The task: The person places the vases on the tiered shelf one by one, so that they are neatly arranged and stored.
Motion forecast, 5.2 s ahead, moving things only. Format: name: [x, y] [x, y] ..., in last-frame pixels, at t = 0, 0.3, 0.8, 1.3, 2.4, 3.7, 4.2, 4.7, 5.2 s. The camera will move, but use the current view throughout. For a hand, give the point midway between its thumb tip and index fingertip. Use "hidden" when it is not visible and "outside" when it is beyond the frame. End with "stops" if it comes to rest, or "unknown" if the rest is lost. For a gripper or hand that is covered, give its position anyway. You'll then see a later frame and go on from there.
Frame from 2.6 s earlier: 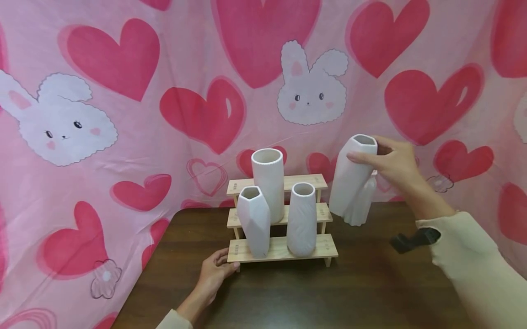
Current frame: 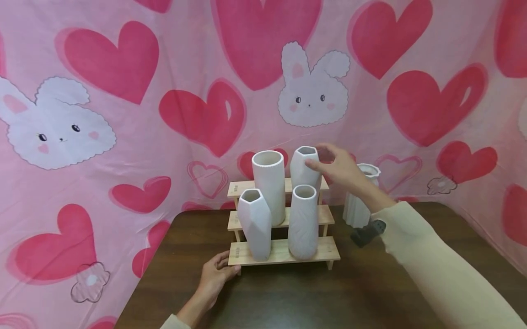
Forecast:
white ribbed vase: [358, 201] [358, 201] [358, 201] [358, 201] [360, 196] [371, 188] [366, 164] [347, 147] [322, 135]
right hand: [310, 155] [326, 156] [358, 157] [369, 166] [366, 171] [378, 158] [379, 131] [354, 108] [325, 97]

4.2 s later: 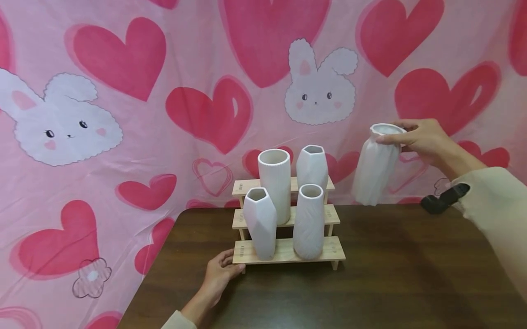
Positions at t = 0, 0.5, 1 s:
white ribbed vase: [376, 165] [356, 147] [332, 134]
right hand: [386, 130] [362, 106] [333, 96]

